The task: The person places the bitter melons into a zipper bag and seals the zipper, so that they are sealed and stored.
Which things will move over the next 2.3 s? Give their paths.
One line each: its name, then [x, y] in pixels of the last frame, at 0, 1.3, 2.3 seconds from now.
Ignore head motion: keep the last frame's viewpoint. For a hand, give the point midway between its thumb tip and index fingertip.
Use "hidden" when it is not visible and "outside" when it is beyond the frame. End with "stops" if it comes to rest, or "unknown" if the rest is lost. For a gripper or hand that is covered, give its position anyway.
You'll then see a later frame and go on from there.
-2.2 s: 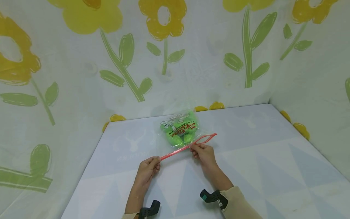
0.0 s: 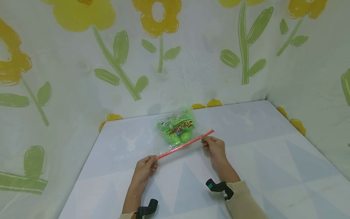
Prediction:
right hand: [201, 138] [208, 135] unknown

